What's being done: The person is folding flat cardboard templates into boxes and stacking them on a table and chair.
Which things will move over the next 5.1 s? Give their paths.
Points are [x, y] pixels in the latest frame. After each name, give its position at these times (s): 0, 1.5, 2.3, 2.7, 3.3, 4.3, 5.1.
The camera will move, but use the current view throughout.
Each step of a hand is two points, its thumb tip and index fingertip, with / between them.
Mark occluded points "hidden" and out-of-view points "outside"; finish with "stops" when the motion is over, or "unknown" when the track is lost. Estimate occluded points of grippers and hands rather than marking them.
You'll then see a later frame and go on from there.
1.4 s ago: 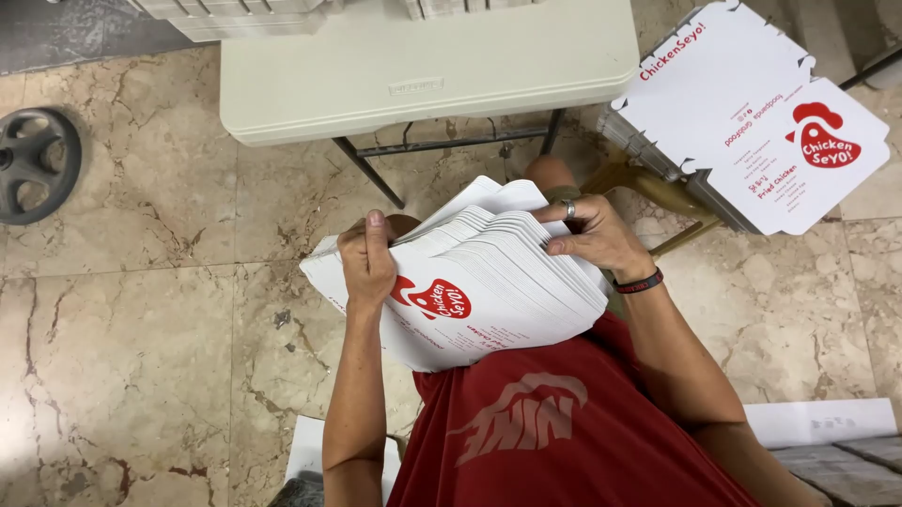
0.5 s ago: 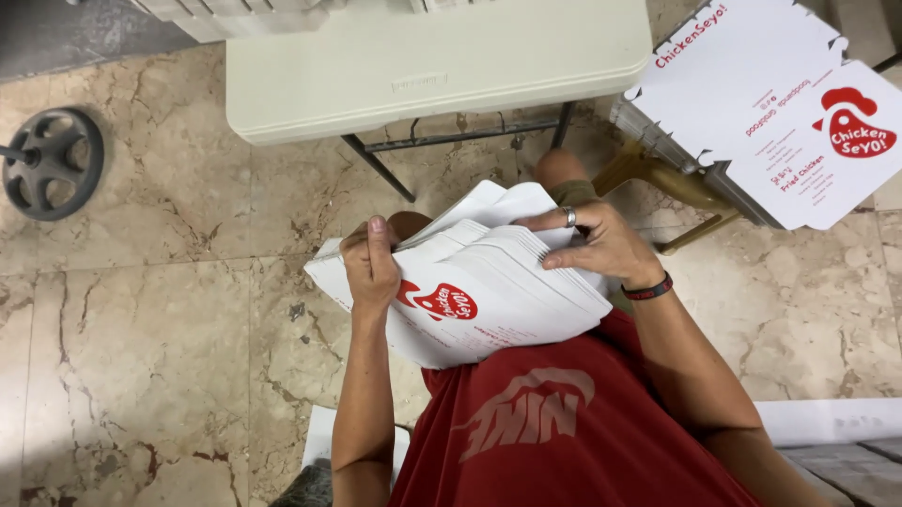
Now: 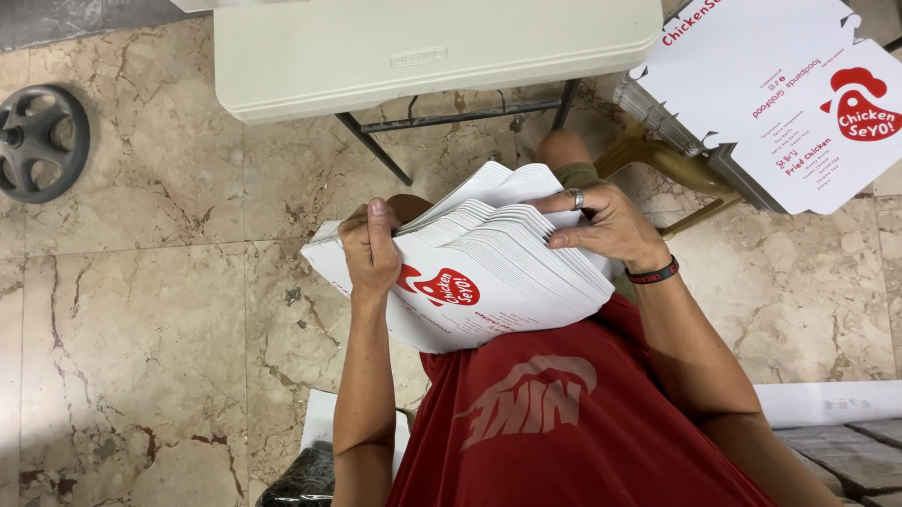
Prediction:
right hand: [545, 246]/[530, 210] [539, 254]/[517, 205] [538, 244]/[523, 209] [540, 217]/[507, 204] [531, 254]/[512, 204] [523, 261]/[505, 206] [527, 263]/[501, 211]

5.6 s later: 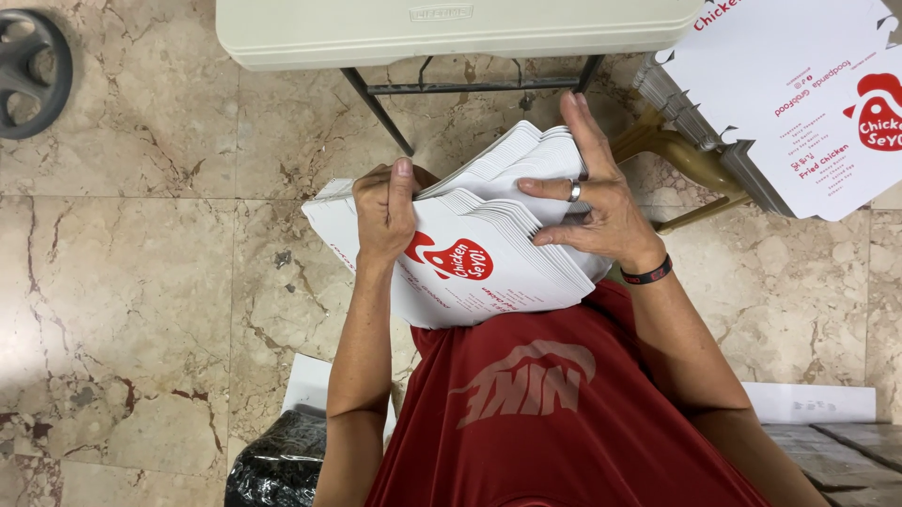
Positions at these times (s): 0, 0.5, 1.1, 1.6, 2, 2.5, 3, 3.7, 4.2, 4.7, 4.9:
stack of flat white chicken box templates: [451, 244] [450, 244] [449, 243] [450, 245] [465, 235] [503, 228] [502, 228] [501, 232] [510, 228] [508, 252] [499, 240]
flat white chicken box template: [803, 92] [803, 92] [803, 92] [803, 92] [803, 92] [803, 92] [814, 71] [805, 81] [694, 141] [548, 220] [504, 214]
left hand: [403, 165]/[411, 212] [404, 166]/[413, 212] [405, 166]/[406, 214] [405, 166]/[406, 216] [442, 130]/[443, 180] [591, 150]/[555, 156] [588, 141]/[546, 162] [584, 140]/[556, 129] [520, 131]/[576, 159] [405, 193]/[410, 193] [393, 201]/[391, 200]
right hand: [531, 240]/[523, 184] [525, 207]/[525, 186] [520, 244]/[511, 191] [521, 238]/[511, 193] [546, 199]/[544, 179] [687, 132]/[699, 114] [697, 122]/[730, 102] [842, 67]/[842, 73] unknown

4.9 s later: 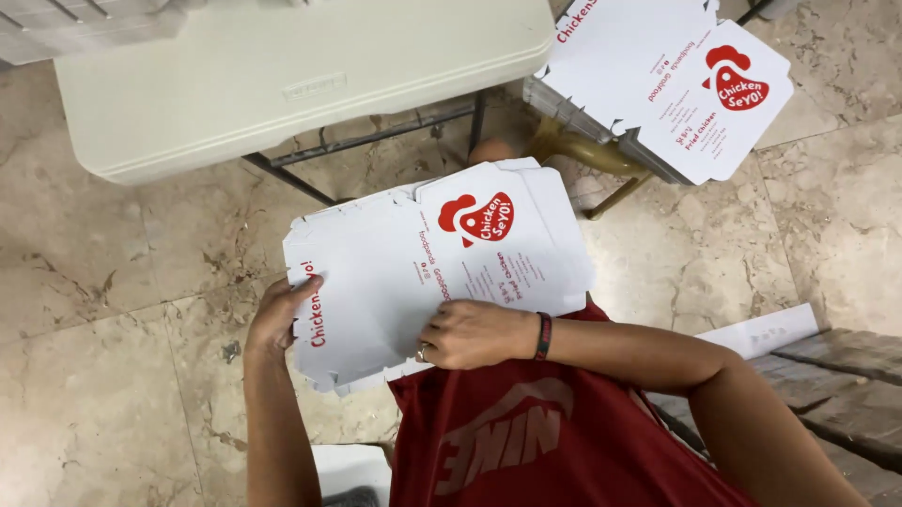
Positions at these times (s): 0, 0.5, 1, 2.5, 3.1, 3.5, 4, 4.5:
stack of flat white chicken box templates: [444, 282] [434, 275] [433, 275] [439, 267] [439, 266] [445, 272] [451, 260] [449, 261]
thin bunch of flat white chicken box templates: [665, 82] [665, 82] [665, 82] [668, 69] [679, 63] [692, 53] [696, 56] [692, 61]
left hand: [325, 276]/[324, 274] [329, 278]/[325, 282] [330, 267]/[267, 252] [401, 221]/[376, 202] stops
right hand: [429, 348]/[445, 350] [429, 337]/[444, 324] [573, 155]/[587, 134] [621, 99]/[584, 81] [609, 111]/[593, 85] [605, 114]/[600, 101] [611, 111]/[597, 88] [598, 123]/[591, 97]

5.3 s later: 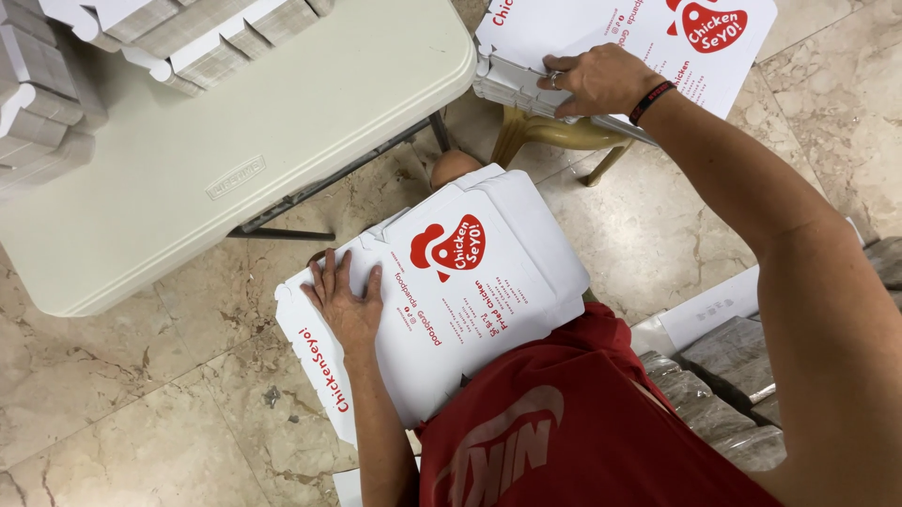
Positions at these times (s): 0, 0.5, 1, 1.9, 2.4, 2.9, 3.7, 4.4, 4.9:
stack of flat white chicken box templates: [431, 296] [429, 298] [409, 315] [408, 317] [415, 315] [382, 344] [423, 308] [220, 150] outside
thin bunch of flat white chicken box templates: [630, 35] [633, 38] [606, 36] [587, 28] outside [525, 316] [419, 305] hidden hidden
left hand: [377, 268]/[349, 253] [376, 267]/[348, 251] [368, 270]/[342, 257] [370, 273]/[344, 260] [369, 274]/[356, 264] [365, 294]/[372, 274] [289, 336]/[299, 338] [81, 345]/[1, 372] outside
right hand: [557, 112]/[541, 81] [558, 105]/[543, 78] [555, 108]/[564, 89] [583, 72]/[571, 71] outside [491, 421]/[468, 416] [503, 192]/[539, 185] [498, 27]/outside outside

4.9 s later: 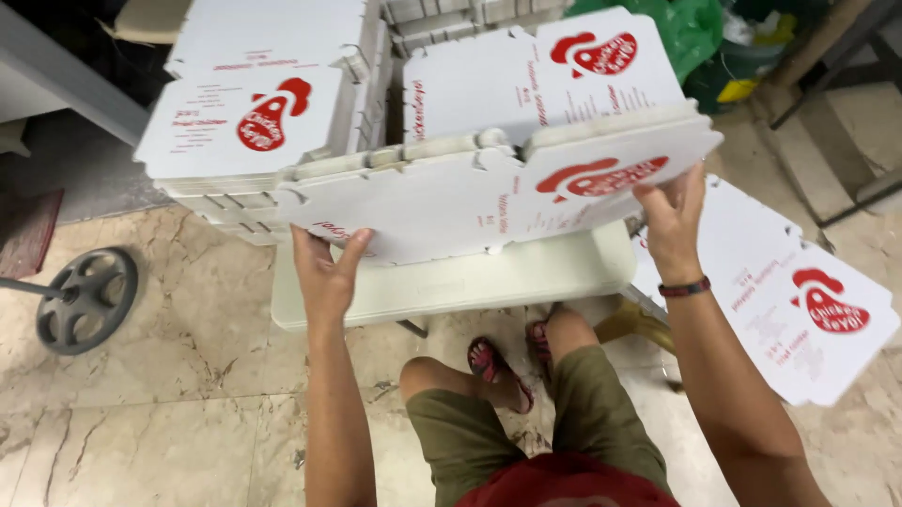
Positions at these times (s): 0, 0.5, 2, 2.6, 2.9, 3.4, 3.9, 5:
stack of flat white chicken box templates: [493, 190] [509, 166] [491, 202] [463, 220] [458, 211] [440, 205] [469, 189] [466, 190]
left hand: [367, 232]/[314, 196] [368, 223]/[332, 189] [320, 233]/[291, 148] [321, 236]/[303, 157] [322, 234]/[304, 154] [304, 235]/[295, 158] [322, 228]/[304, 158] [357, 273]/[309, 238]
right hand: [637, 181]/[661, 140] [645, 164]/[653, 141] [650, 158]/[668, 119] [382, 147]/[400, 141] [375, 123]/[418, 118] unknown

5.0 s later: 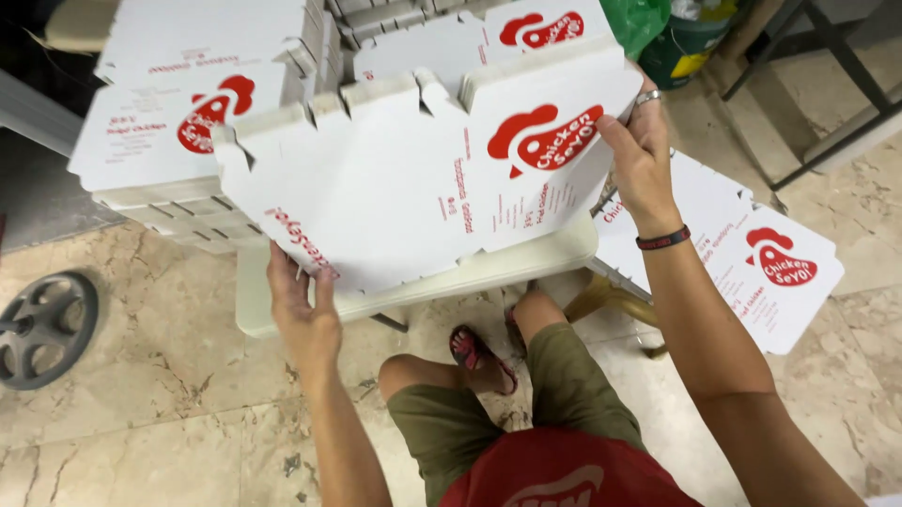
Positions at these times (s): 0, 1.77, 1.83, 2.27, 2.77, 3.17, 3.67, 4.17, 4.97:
stack of flat white chicken box templates: [430, 176] [478, 56] [478, 60] [483, 72] [484, 82] [481, 86] [477, 89] [476, 110] [476, 110]
left hand: [327, 269]/[273, 237] [347, 68]/[348, 58] [350, 75]/[350, 67] [354, 82]/[353, 71] [405, 132]/[331, 96] [408, 186]/[341, 122] [410, 186]/[333, 127] [403, 217]/[327, 170] [487, 394]/[472, 363]
right hand: [605, 115]/[619, 65] outside outside [614, 8]/[628, 5] [615, 44]/[628, 27] [598, 57]/[613, 48] [599, 43]/[620, 40] [722, 98]/[718, 101] [769, 286]/[797, 308]

